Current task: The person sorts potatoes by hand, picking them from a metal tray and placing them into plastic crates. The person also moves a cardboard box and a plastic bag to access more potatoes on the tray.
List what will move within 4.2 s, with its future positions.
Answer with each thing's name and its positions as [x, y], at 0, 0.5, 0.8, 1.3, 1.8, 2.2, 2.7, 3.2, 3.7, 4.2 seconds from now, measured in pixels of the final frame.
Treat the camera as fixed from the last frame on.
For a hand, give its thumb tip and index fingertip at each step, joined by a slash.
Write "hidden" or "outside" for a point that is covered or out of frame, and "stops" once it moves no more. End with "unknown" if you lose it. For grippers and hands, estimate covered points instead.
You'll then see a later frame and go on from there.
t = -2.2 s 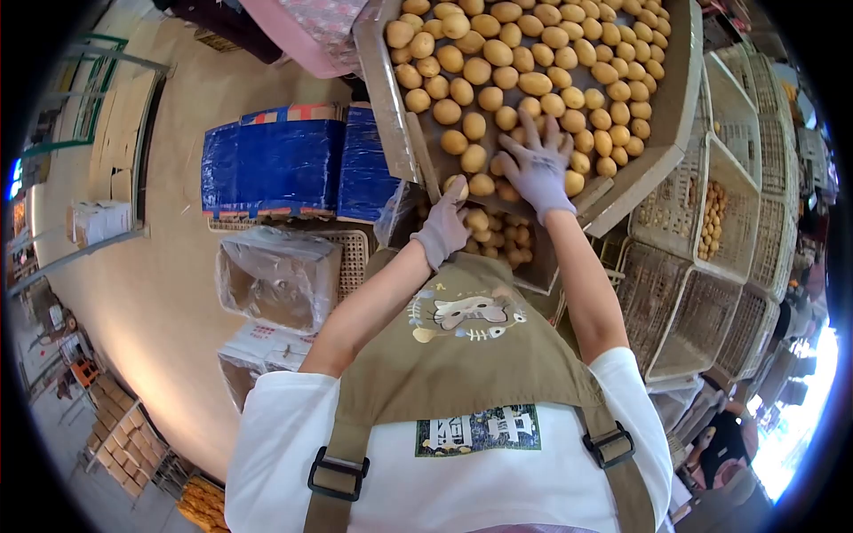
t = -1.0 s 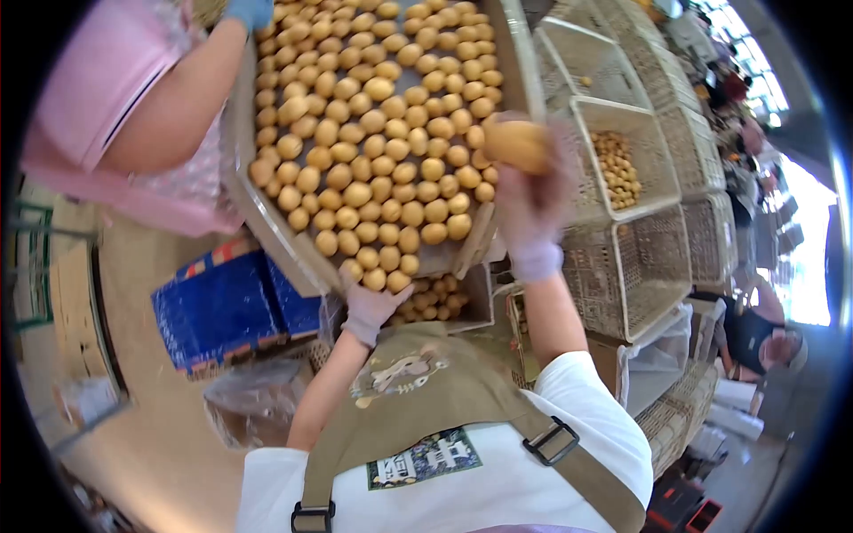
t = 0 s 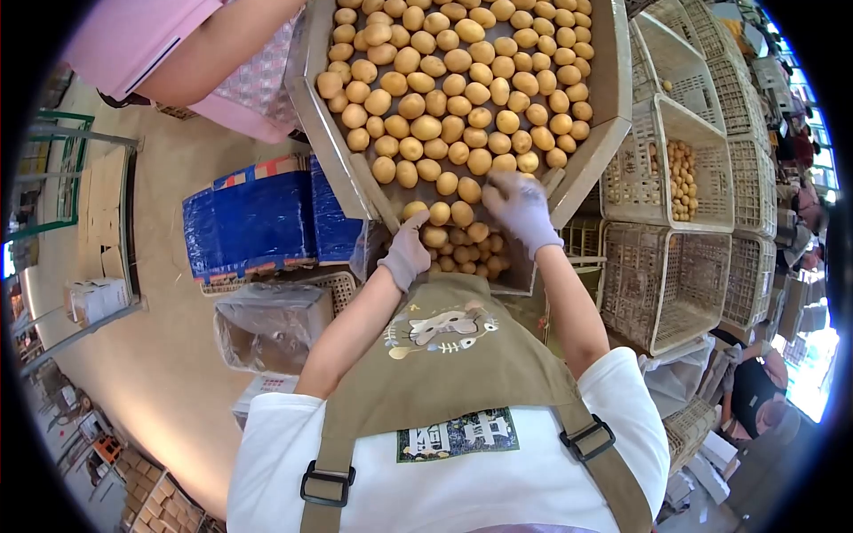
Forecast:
yellow potato: hidden hidden hidden hidden [508, 94] [506, 95] [660, 138] hidden hidden hidden
left hand: [415, 201]/[432, 203] [415, 201]/[439, 200] [423, 212]/[436, 206] [403, 195]/[437, 191] [401, 196]/[437, 188] [396, 194]/[436, 194] [397, 194]/[436, 193] [395, 194]/[435, 195] [403, 193]/[442, 195] [414, 205]/[431, 210]
right hand: [482, 196]/[486, 169] [447, 211]/[443, 180] [418, 196]/[406, 179] [473, 225]/[468, 189] [476, 217]/[472, 189] [500, 103]/[505, 83] [612, 134]/[622, 125] [489, 131]/[512, 112] [547, 195]/[557, 176] [469, 189]/[473, 164]

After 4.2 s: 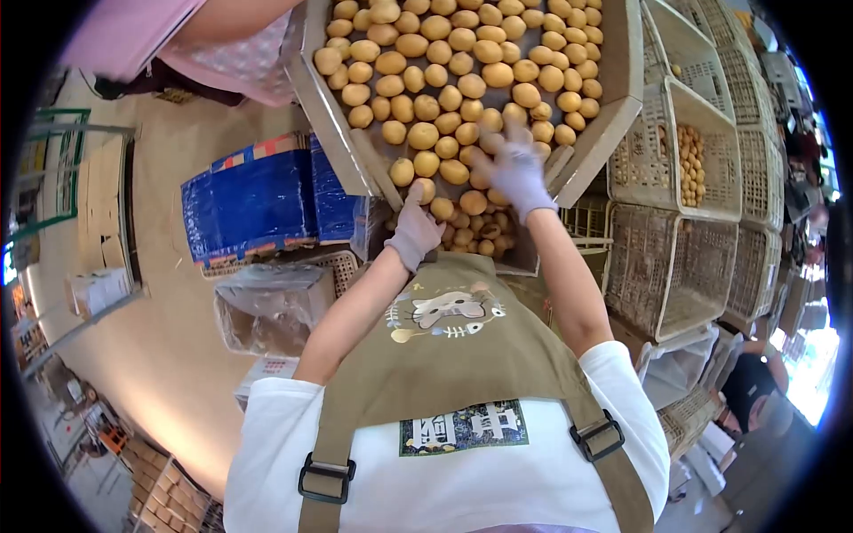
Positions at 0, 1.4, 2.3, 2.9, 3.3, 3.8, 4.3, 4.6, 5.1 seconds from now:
yellow potato: hidden hidden hidden [492, 24] [599, 268] hidden hidden hidden hidden
left hand: [417, 182]/[435, 187] [405, 175]/[432, 180] [395, 174]/[434, 175] [396, 173]/[433, 167] [399, 172]/[441, 166] [410, 180]/[428, 187] [399, 174]/[445, 171] stops
right hand: [474, 165]/[479, 139] [482, 160]/[485, 133] [467, 199]/[459, 171] [485, 27]/[502, 9] [604, 261]/[613, 245] [492, 174]/[499, 151] [474, 201]/[473, 162] [530, 159]/[527, 148] [538, 165]/[530, 150]

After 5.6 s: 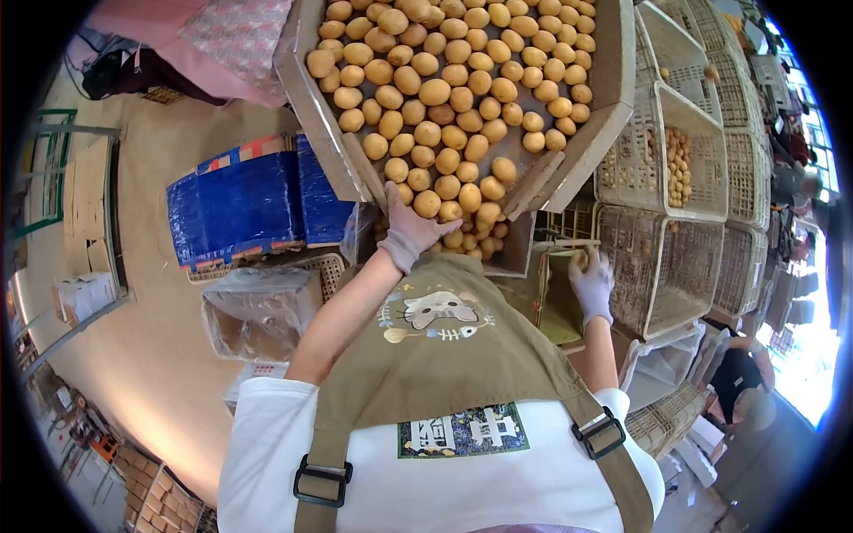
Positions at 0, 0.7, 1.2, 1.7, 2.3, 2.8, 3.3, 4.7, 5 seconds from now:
yellow potato: hidden hidden hidden hidden hidden [443, 120] [480, 145] hidden hidden
left hand: [393, 178]/[433, 173] [392, 182]/[421, 186] [409, 179]/[428, 183] [396, 177]/[435, 173] stops
right hand: [577, 259]/[589, 243] [466, 183]/[459, 164] [499, 131]/[499, 109] [463, 202]/[459, 183] [471, 182]/[462, 152] [448, 135]/[447, 114] [480, 158]/[479, 122] [482, 160]/[488, 138] [516, 85]/[516, 68]

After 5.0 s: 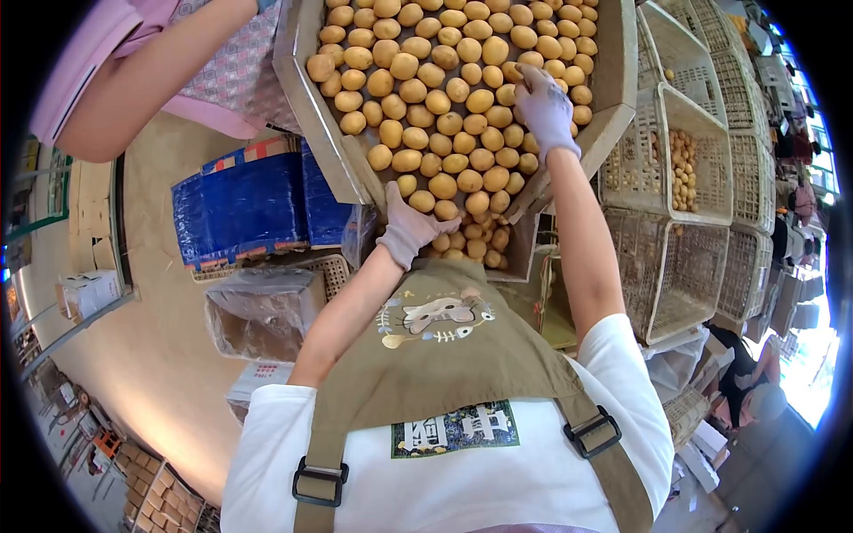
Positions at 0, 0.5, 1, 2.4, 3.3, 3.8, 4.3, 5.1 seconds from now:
yellow potato: [513, 72] [538, 87] [582, 114] [663, 59] hidden hidden hidden hidden
left hand: [391, 177]/[432, 176] [393, 175]/[430, 171] [399, 178]/[434, 170] [439, 203]/[424, 177] [413, 172]/[431, 175] [455, 217]/[440, 182] [384, 175]/[430, 185] [407, 186]/[430, 183]
right hand: [516, 87]/[516, 69] [519, 96]/[531, 83] [587, 120]/[583, 98] [636, 68]/[654, 50] [485, 186]/[483, 165] [474, 205]/[469, 167] [439, 209]/[431, 200] [487, 193]/[490, 163]

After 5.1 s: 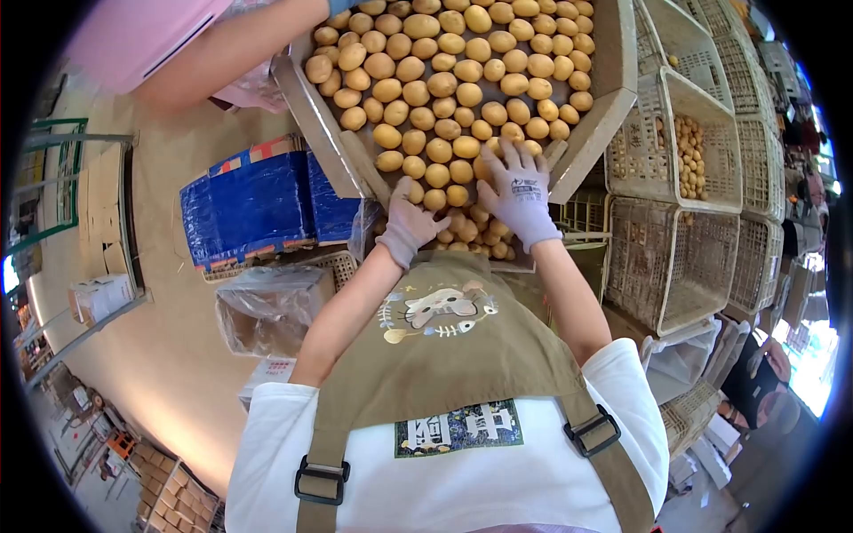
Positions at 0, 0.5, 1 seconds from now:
left hand: [409, 179]/[432, 175] [389, 170]/[428, 173] [387, 172]/[433, 172]
right hand: [487, 183]/[489, 153] [467, 202]/[461, 164] [447, 169]/[435, 145]

